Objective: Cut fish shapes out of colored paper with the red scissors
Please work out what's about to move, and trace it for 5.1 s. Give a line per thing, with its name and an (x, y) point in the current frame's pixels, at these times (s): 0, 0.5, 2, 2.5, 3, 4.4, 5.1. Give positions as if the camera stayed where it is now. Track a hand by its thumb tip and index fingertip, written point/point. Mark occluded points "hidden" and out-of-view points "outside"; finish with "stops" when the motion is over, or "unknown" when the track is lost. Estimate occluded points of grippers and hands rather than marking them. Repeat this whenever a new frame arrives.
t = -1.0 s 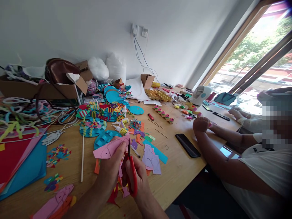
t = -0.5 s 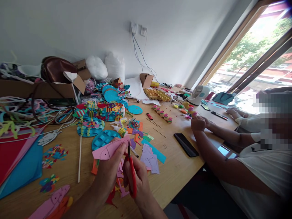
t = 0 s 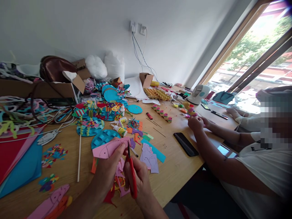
red-handled scissors: (132, 168) (132, 169) (134, 173) (134, 173) (135, 173) (135, 176) (135, 177)
pink paper with fish outline: (110, 148) (109, 146) (111, 147) (112, 147) (113, 148) (117, 141) (119, 141)
left hand: (125, 142)/(122, 144) (124, 143)/(123, 146) (127, 146)/(126, 147) (128, 146)/(127, 147) (129, 145)/(128, 145) (128, 148)/(128, 152) (128, 150)/(129, 152)
right hand: (127, 160)/(127, 176) (126, 161)/(128, 178) (128, 165)/(132, 181) (128, 165)/(129, 181) (129, 164)/(129, 180) (127, 169)/(134, 186) (127, 170)/(133, 187)

